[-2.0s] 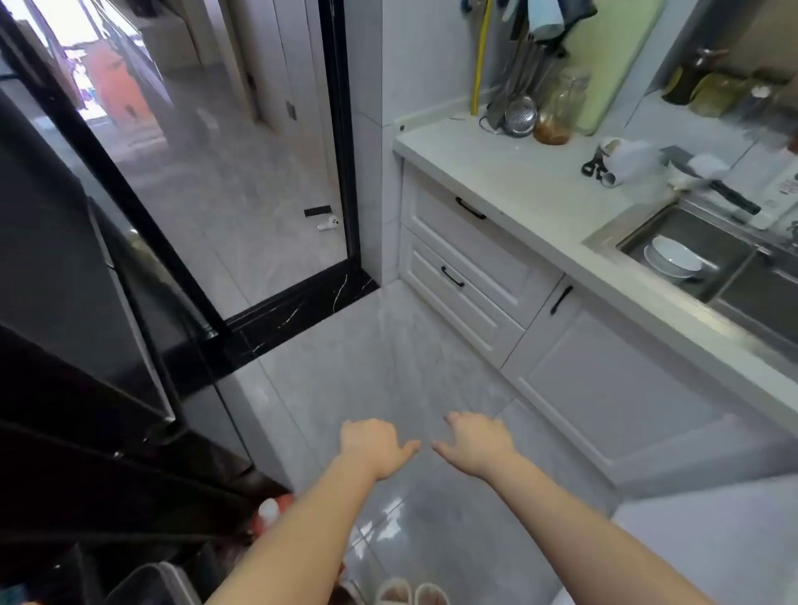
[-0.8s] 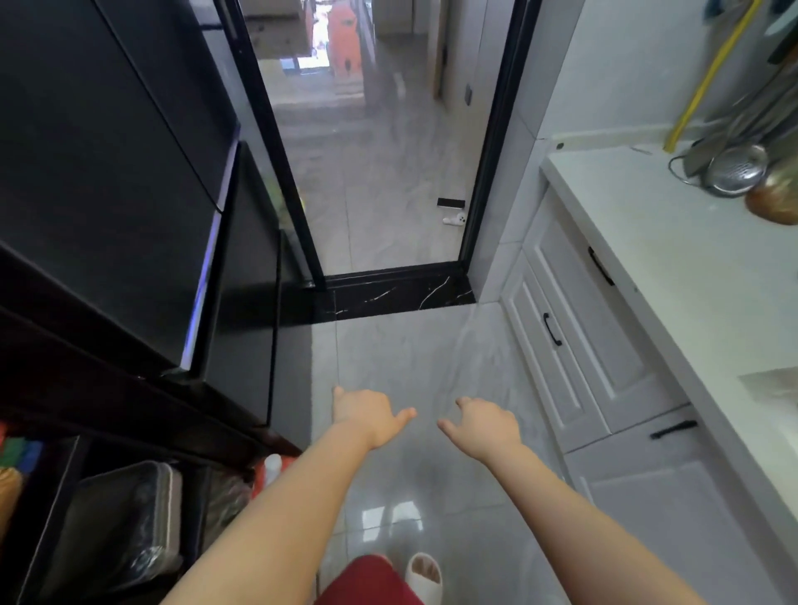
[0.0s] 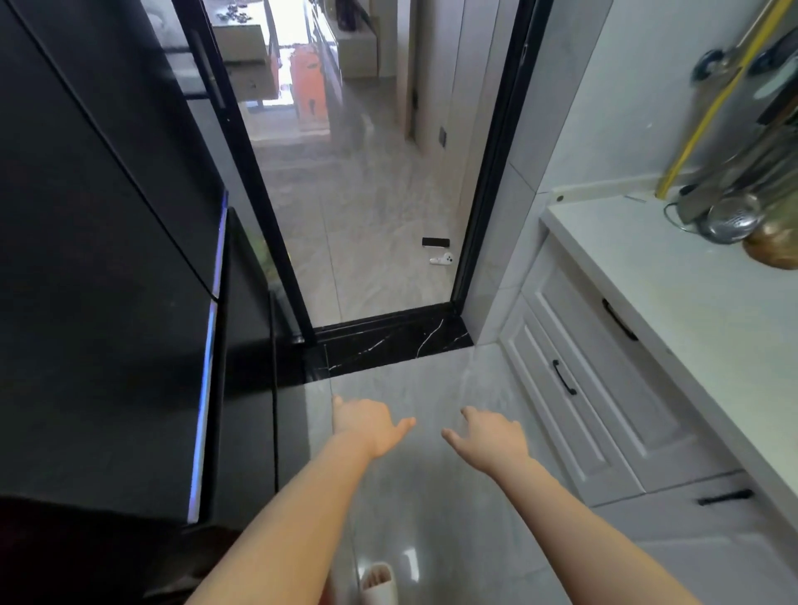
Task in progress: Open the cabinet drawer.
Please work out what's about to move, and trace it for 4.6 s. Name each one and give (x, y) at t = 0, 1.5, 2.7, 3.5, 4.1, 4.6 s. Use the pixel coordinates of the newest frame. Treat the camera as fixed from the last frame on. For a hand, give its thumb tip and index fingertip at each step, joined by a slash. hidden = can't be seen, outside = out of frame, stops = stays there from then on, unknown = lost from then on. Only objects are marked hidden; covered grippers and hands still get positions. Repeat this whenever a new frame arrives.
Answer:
left hand: (411, 414)/(376, 428) (454, 263)/(430, 268) (564, 326)/(546, 317) (590, 316)/(566, 307) (585, 301)/(570, 299) (592, 322)/(576, 318)
right hand: (446, 427)/(465, 415) (470, 270)/(483, 280) (572, 348)/(588, 372) (606, 340)/(619, 364) (589, 311)/(599, 334) (598, 331)/(608, 352)

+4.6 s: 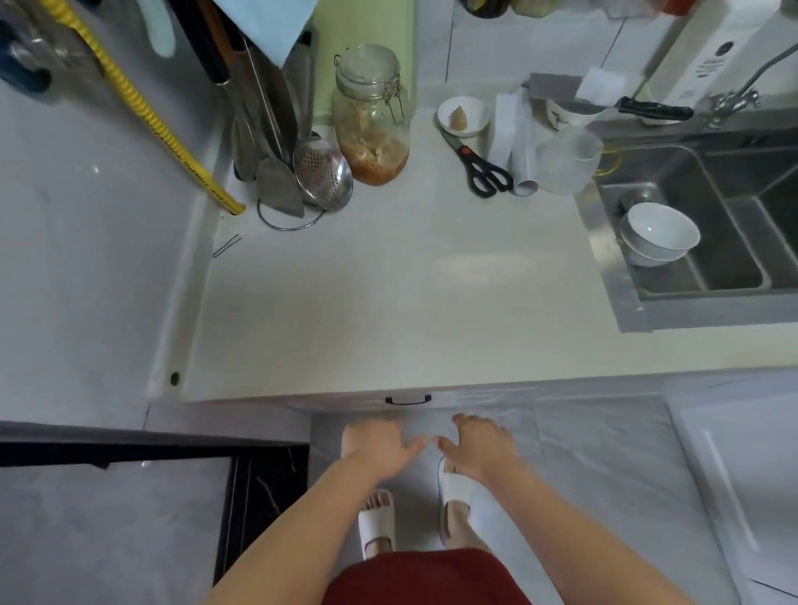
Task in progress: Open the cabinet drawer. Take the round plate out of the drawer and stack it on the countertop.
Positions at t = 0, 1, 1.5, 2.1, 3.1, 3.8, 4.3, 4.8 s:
white drawer with dish rack: (407, 395) (407, 395) (407, 395) (407, 395) (407, 395) (412, 396) (414, 438) (420, 465)
left hand: (424, 437)/(394, 430) (435, 430)/(417, 392) (428, 421)/(412, 399) (429, 418)/(414, 389) (410, 432)/(397, 396) (417, 429)/(401, 393) (427, 512)/(403, 472) (445, 521)/(436, 476)
right hand: (437, 432)/(456, 418) (439, 444)/(439, 396) (432, 438)/(427, 406) (455, 436)/(443, 403) (439, 431)/(425, 390) (420, 430)/(422, 394) (431, 509)/(428, 468) (485, 514)/(484, 487)

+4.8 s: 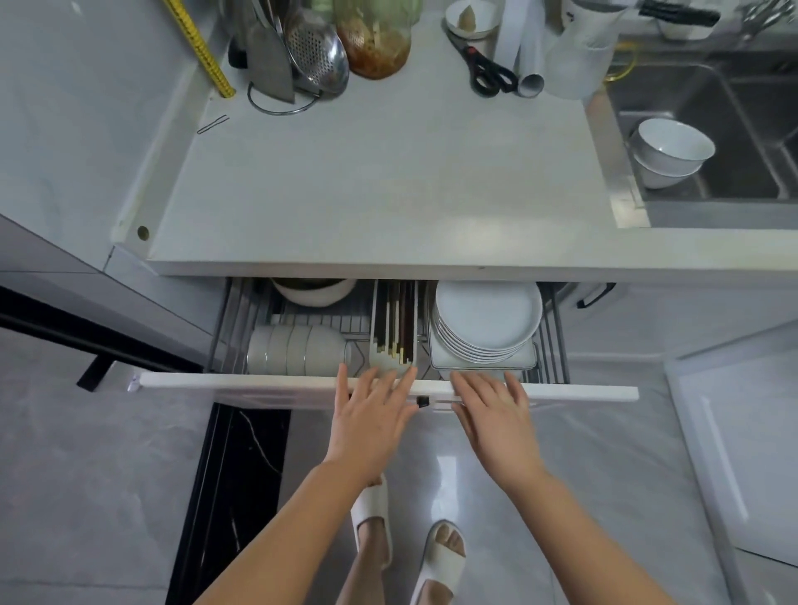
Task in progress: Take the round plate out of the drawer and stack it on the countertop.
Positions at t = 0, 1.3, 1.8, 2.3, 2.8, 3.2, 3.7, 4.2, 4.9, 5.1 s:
white drawer with dish rack: (393, 355) (374, 388) (380, 382) (393, 388) stops
round white plate: (489, 312) (489, 312) (489, 312) (489, 312) (489, 312) (489, 387) (488, 390) (500, 382) (518, 206) (519, 177)
left hand: (411, 400)/(407, 362) (424, 430)/(409, 434) (451, 361)/(446, 362) (467, 445)/(456, 448) (468, 477)/(460, 475) (455, 401)/(441, 363) (436, 378)/(442, 347) (439, 371)/(449, 343) (446, 175)/(462, 155) (453, 155)/(460, 138)
right hand: (455, 401)/(457, 376) (475, 431)/(470, 420) (515, 378)/(518, 357) (517, 445)/(511, 449) (518, 479)/(525, 493) (541, 421)/(552, 380) (554, 394)/(542, 368) (573, 376)/(558, 354) (618, 182)/(592, 158) (611, 156)/(585, 134)

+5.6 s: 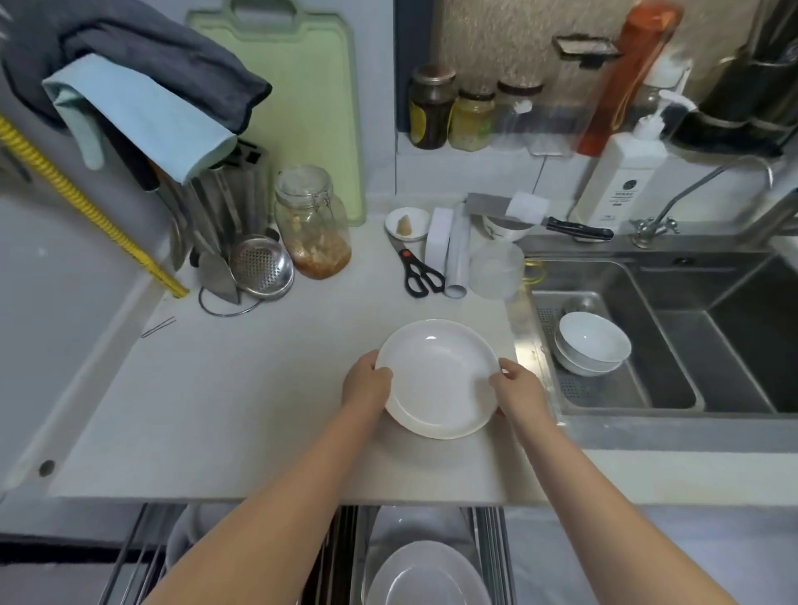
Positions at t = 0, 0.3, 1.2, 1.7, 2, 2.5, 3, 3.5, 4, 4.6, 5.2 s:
round white plate: (439, 378) (438, 375) (423, 448) stops
round white plate: (428, 579) (428, 579) (428, 579) outside outside outside (454, 549) (442, 395) (438, 365) (438, 371) (437, 372)
left hand: (384, 377)/(397, 360) (388, 377)/(394, 356) (411, 600)/(406, 536) outside/(366, 604) outside/(360, 580) outside/(359, 597) (367, 570)/(374, 539) (364, 404)/(375, 371) (367, 365)/(379, 347) (371, 372)/(379, 360) (405, 467)/(387, 431)
right hand: (498, 386)/(485, 379) (490, 385)/(483, 381) (466, 597)/(473, 548) outside outside outside (529, 588)/(529, 547) (509, 411)/(509, 384) (504, 378)/(494, 372) (506, 380)/(505, 381) (476, 458)/(491, 430)

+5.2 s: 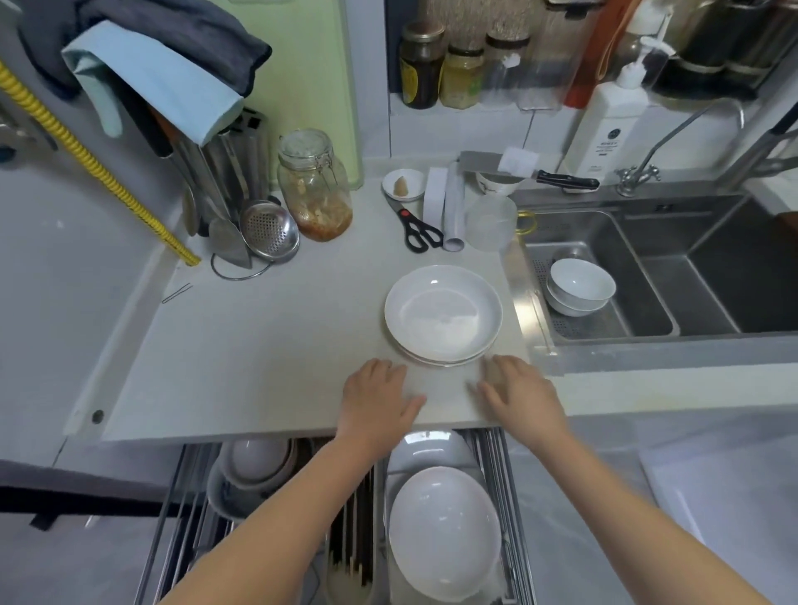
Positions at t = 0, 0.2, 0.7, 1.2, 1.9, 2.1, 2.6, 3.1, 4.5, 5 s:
round white plate: (444, 533) (444, 533) (444, 533) (446, 533) (455, 526) (461, 519) (461, 399) (449, 308) (441, 328) (441, 328)
left hand: (419, 392)/(400, 367) (434, 461)/(421, 427) (415, 542)/(398, 500) (390, 532)/(383, 486) (389, 522)/(390, 496) (387, 519)/(392, 484) (384, 395)/(393, 354) (383, 305)/(393, 293) (424, 501)/(411, 456) (413, 576)/(392, 529)
right hand: (481, 381)/(492, 359) (471, 445)/(477, 415) (476, 548)/(487, 502) (488, 546)/(500, 503) (524, 537)/(510, 504) (536, 537)/(523, 504) (552, 415)/(539, 391) (525, 307)/(516, 309) (472, 491)/(480, 451) (469, 580)/(482, 539)

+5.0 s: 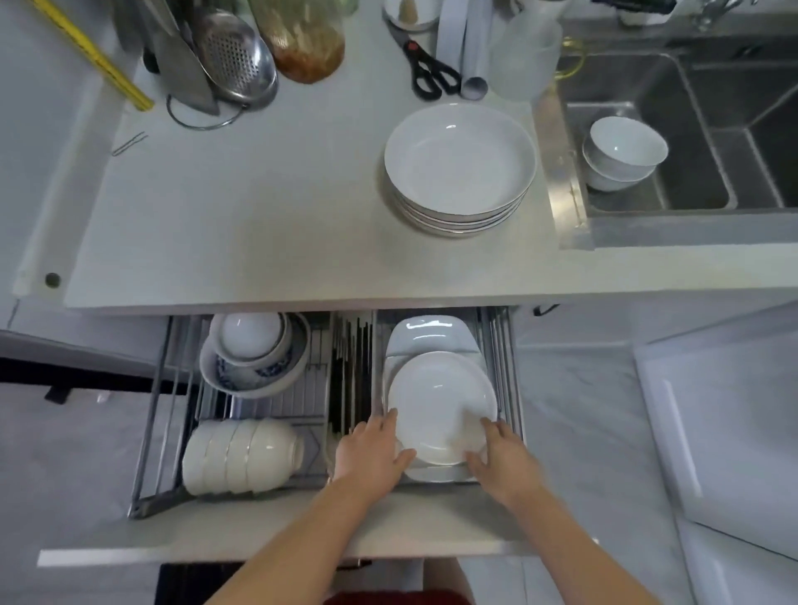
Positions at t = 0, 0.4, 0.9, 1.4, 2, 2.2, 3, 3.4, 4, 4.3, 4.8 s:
round white plate: (441, 407) (441, 400) (443, 403) (459, 416) (472, 242) (471, 165) (462, 152) stops
left hand: (411, 445)/(391, 404) (402, 413)/(386, 379) (382, 413)/(384, 384) (389, 402)/(395, 377) (379, 227)/(382, 209) (376, 159)/(382, 147) (381, 139)/(393, 136) (398, 166)/(384, 181) (428, 391)/(415, 361) (419, 419)/(399, 392) (398, 420)/(385, 387)
right hand: (466, 449)/(482, 415) (481, 428)/(499, 397) (504, 417)/(501, 406) (537, 412)/(528, 409) (570, 243)/(554, 219) (568, 166)/(550, 148) (543, 145)/(521, 140) (524, 166)/(529, 182) (483, 389)/(491, 356) (474, 428)/(483, 395) (488, 428)/(500, 394)

